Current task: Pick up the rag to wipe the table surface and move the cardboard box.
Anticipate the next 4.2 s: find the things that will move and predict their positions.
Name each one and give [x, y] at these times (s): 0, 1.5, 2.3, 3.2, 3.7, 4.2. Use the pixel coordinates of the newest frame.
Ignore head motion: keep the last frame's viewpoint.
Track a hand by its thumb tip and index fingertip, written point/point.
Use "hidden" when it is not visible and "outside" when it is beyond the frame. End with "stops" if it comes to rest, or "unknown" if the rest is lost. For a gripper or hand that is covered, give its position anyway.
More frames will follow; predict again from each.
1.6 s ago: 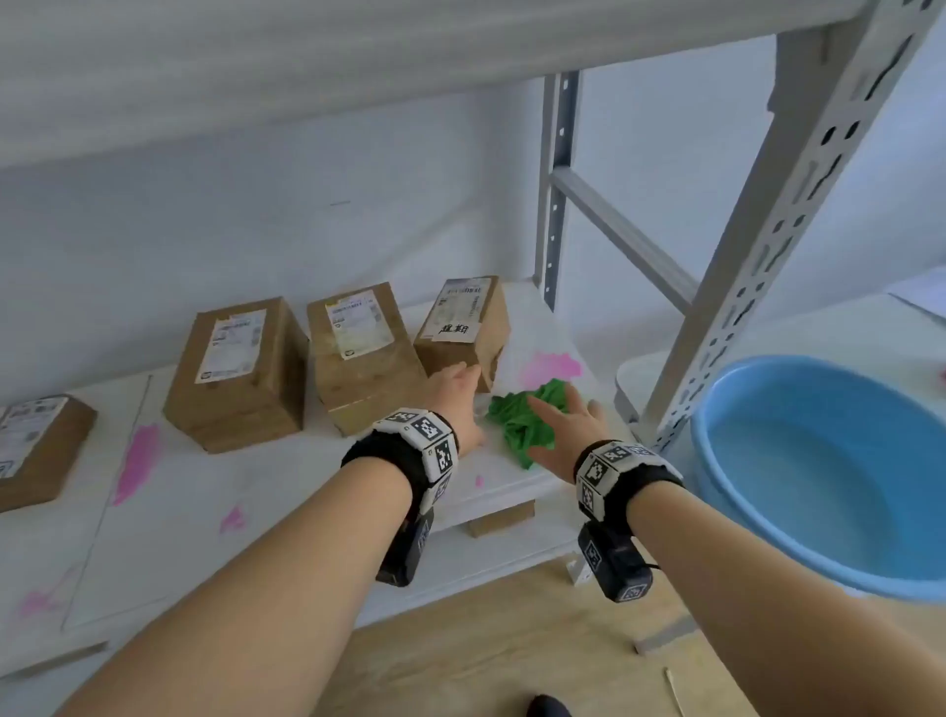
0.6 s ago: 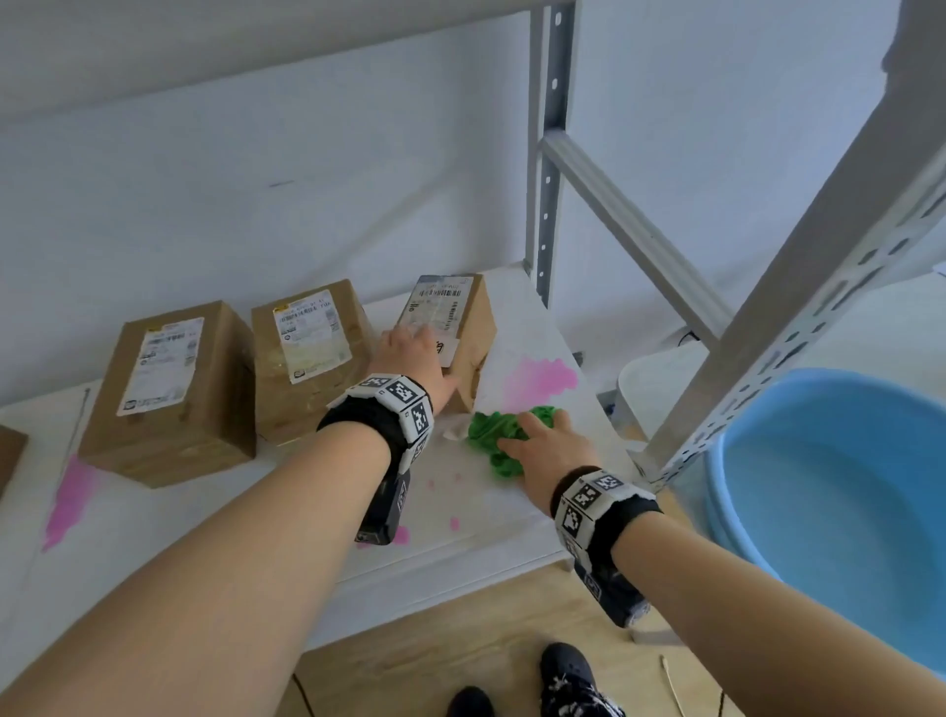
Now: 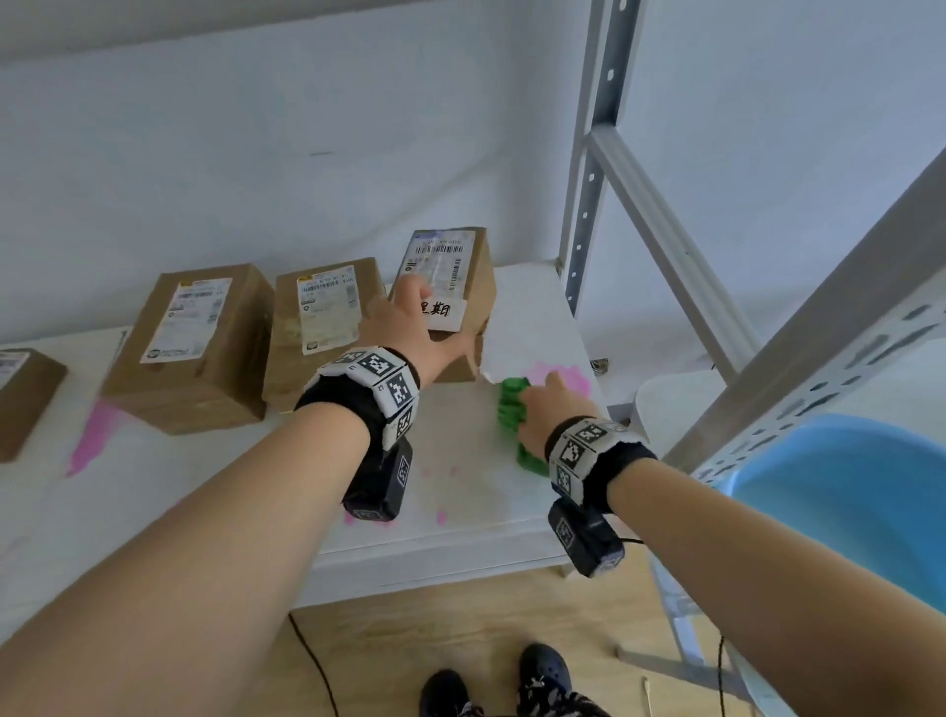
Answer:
green rag: [516, 418] [565, 357] [535, 389] [511, 471] [516, 476] [525, 433]
small cardboard box with handwritten tag: [446, 300] [450, 337] [441, 320] [468, 338] [481, 351] [455, 336]
left hand: [466, 334]/[423, 294] [470, 364]/[425, 333] [466, 348]/[421, 318] [489, 358]/[445, 330] [501, 374]/[458, 342] [479, 360]/[436, 328]
right hand: [532, 417]/[528, 406] [571, 385]/[572, 370] [538, 429]/[529, 413] [526, 511]/[506, 490] [525, 529]/[509, 494] [524, 479]/[516, 453]

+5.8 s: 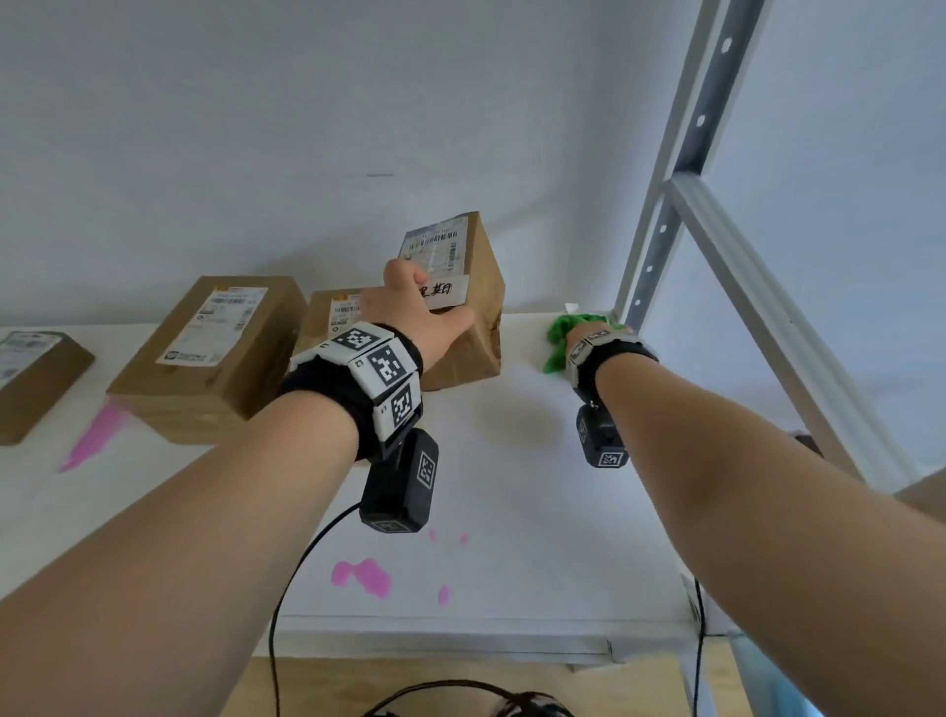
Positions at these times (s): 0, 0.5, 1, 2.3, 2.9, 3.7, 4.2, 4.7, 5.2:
green rag: [571, 334] [560, 318] [568, 318] [569, 414] [604, 457] [561, 536] [556, 532] [461, 535] [431, 512]
small cardboard box with handwritten tag: [454, 300] [452, 295] [452, 291] [445, 309] [484, 340] [560, 361] [558, 362] [547, 366] [547, 366]
left hand: [467, 305]/[418, 274] [459, 298]/[411, 272] [461, 300]/[411, 271] [452, 320]/[404, 285] [501, 358]/[454, 324] [590, 415]/[547, 363] [559, 418]/[549, 359] [390, 363]/[379, 322] [397, 410]/[311, 369]
right hand: [584, 376]/[581, 331] [559, 344]/[560, 322] [571, 344]/[571, 321] [564, 455]/[562, 417] [608, 494]/[586, 465] [573, 583]/[537, 545] [579, 576]/[537, 540] [448, 601]/[444, 561] [408, 555]/[420, 550]

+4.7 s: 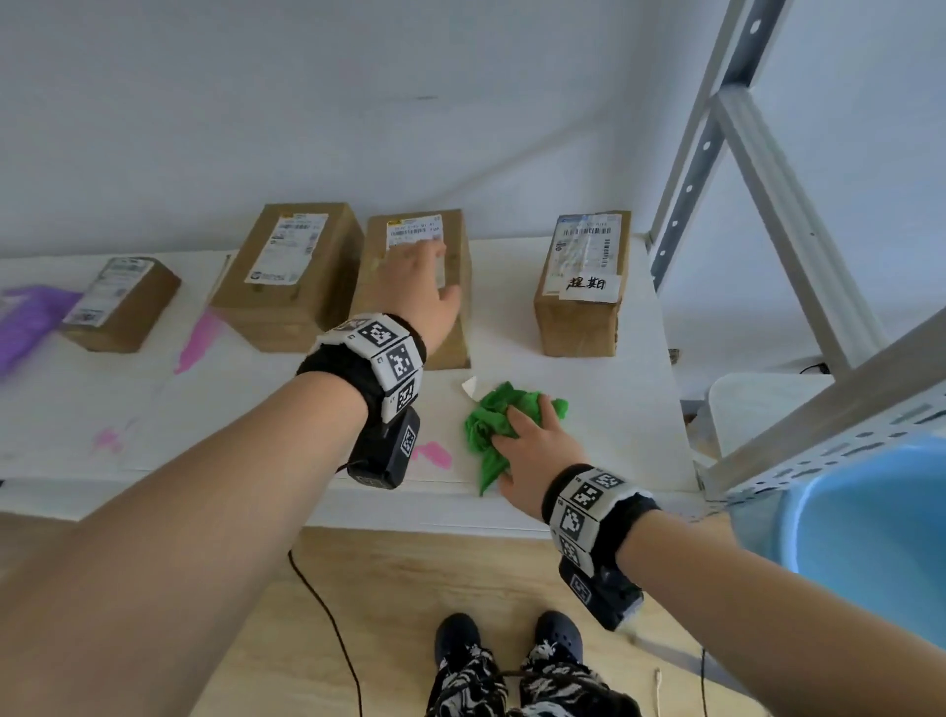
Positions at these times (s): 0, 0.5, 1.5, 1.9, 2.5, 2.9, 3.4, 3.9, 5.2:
green rag: [506, 424] [481, 407] [496, 415] [478, 421] [420, 408] [431, 363] [404, 373] [355, 409] [434, 359]
cardboard box with yellowish tape: [415, 281] [415, 281] [405, 277] [411, 277] [366, 237] [259, 213] [254, 245] [244, 247] [244, 247]
left hand: [450, 278]/[438, 243] [454, 320]/[377, 286] [466, 318]/[403, 264] [468, 314]/[403, 262] [377, 228]/[318, 204] [273, 222]/[204, 181] [260, 274]/[215, 238] [264, 283]/[259, 246] [340, 423]/[328, 405]
right hand: [496, 471]/[491, 445] [464, 437]/[471, 437] [483, 435]/[482, 427] [483, 443]/[472, 431] [420, 424]/[418, 421] [416, 390]/[426, 388] [400, 403]/[404, 394] [372, 429]/[352, 417] [452, 375]/[428, 362]

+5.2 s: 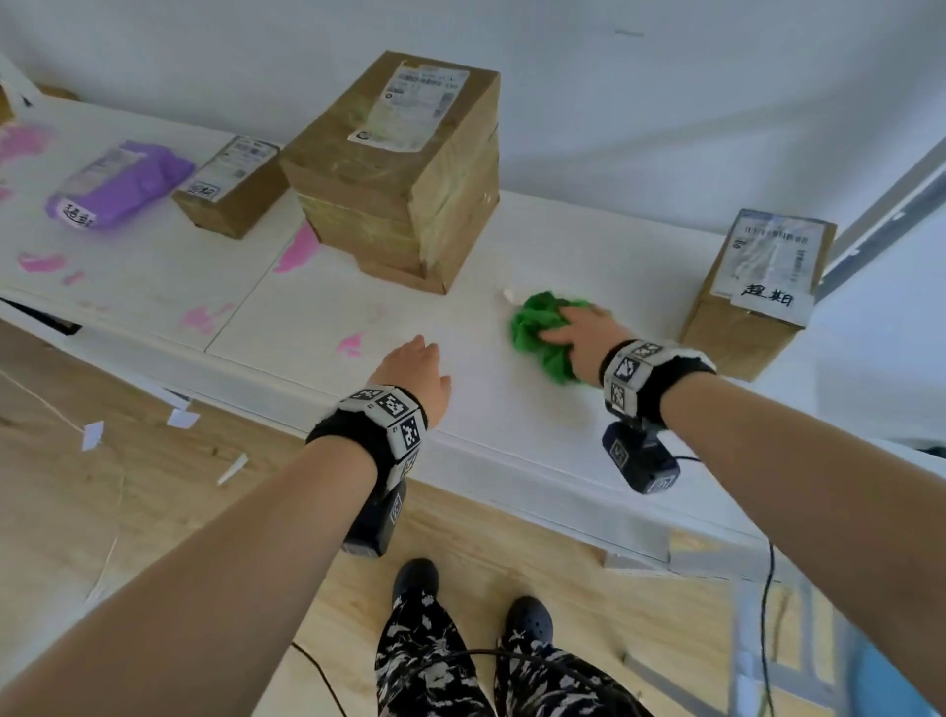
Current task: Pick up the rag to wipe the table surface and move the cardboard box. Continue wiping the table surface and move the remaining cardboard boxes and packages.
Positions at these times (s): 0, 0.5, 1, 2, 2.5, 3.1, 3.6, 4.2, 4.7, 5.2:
green rag: [545, 330] [566, 302] [541, 239] [509, 228] [526, 256] [608, 307] [475, 346] [437, 361] stops
cardboard box with yellowish tape: [396, 160] [396, 160] [396, 160] [396, 160] [396, 160] [396, 160] [396, 160] [398, 158] [431, 162] [592, 257]
left hand: [443, 370]/[429, 347] [484, 353]/[468, 328] [458, 332]/[446, 314] [448, 345]/[448, 338] [446, 328]/[451, 324] [416, 318]/[426, 310] [381, 285]/[303, 214] [335, 159]/[291, 151] [343, 140]/[345, 159] [539, 252]/[533, 264]
right hand: [563, 352]/[535, 330] [581, 336]/[557, 309] [549, 284]/[531, 250] [531, 246]/[514, 221] [528, 296]/[514, 266] [594, 340]/[587, 304] [493, 374]/[465, 344] [423, 323]/[402, 297] [435, 166]/[450, 170] [637, 279]/[623, 299]

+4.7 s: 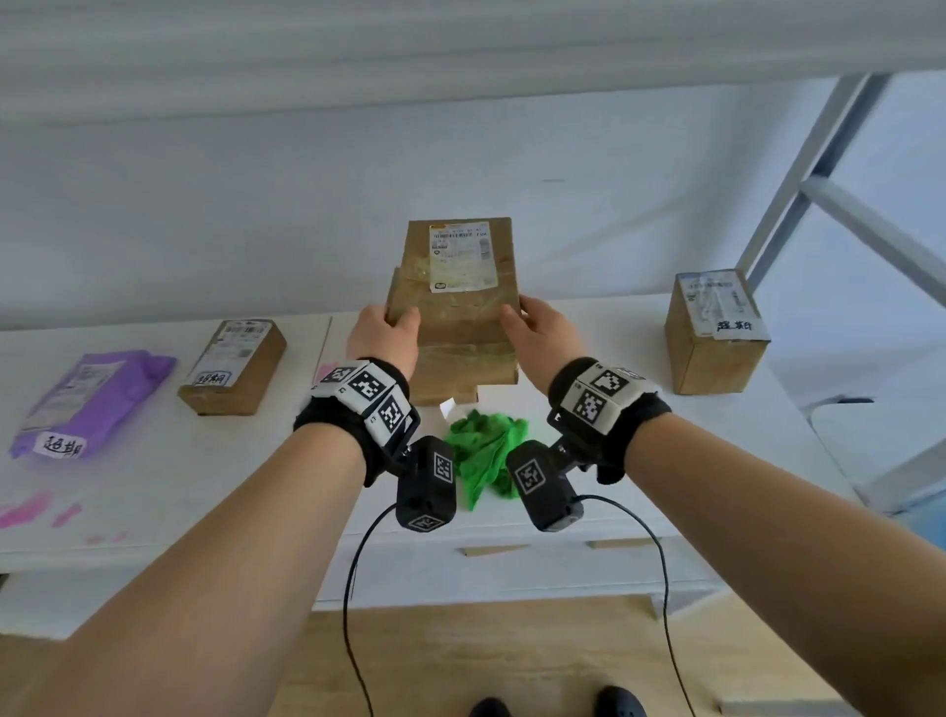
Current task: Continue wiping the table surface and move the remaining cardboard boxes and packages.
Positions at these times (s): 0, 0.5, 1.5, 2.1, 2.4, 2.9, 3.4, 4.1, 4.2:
green rag: [485, 451] [485, 451] [485, 451] [399, 456] [424, 483] [410, 500] [471, 474] [405, 421] [387, 444]
cardboard box with yellowish tape: [460, 299] [602, 334] [600, 322] stops
large brown cardboard box: [402, 303] [402, 303] [402, 303] [402, 303] [402, 303] [402, 303] [428, 325] [335, 327] [323, 326]
left hand: [410, 300]/[399, 315] [575, 342]/[577, 352] [512, 355]/[503, 341] [322, 421]/[328, 407] [321, 427]/[331, 415] [396, 389]/[349, 353] [485, 345]/[405, 306] [365, 345]/[300, 324] [354, 343]/[288, 324]
right hand: [503, 302]/[499, 302] [655, 341]/[651, 358] [579, 373]/[551, 359] [403, 479]/[369, 457] [446, 504]/[404, 485] [433, 514]/[389, 499] [492, 503]/[452, 480] [417, 443]/[388, 425] [412, 460]/[372, 448]

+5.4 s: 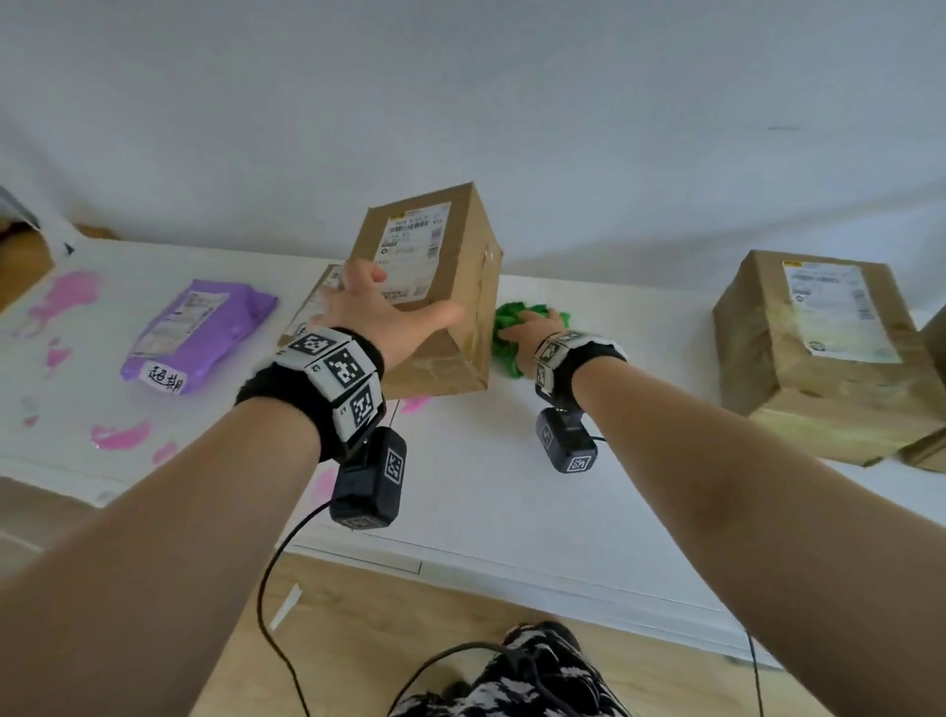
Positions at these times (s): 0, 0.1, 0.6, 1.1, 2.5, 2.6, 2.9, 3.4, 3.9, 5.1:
green rag: [519, 333] [515, 342] [549, 288] [602, 288] [620, 430] [589, 466] [625, 493] [649, 486] [493, 494] [435, 324]
large brown cardboard box: [427, 290] [429, 300] [419, 292] [419, 302] [517, 322] [529, 319] [572, 319] [612, 316] [615, 325] [615, 325]
left hand: [456, 309]/[383, 275] [461, 314]/[387, 282] [447, 310]/[372, 281] [450, 318]/[371, 294] [564, 356]/[489, 313] [577, 353]/[500, 311] [637, 352]/[548, 310] [688, 368]/[599, 322] [475, 392]/[441, 372] [280, 358]/[267, 340]
right hand: [522, 363]/[500, 332] [511, 359]/[487, 339] [561, 316]/[539, 287] [596, 311]/[590, 286] [619, 472]/[595, 425] [607, 504]/[572, 462] [668, 527]/[605, 493] [673, 524]/[621, 490] [525, 530]/[475, 498] [437, 351]/[433, 324]

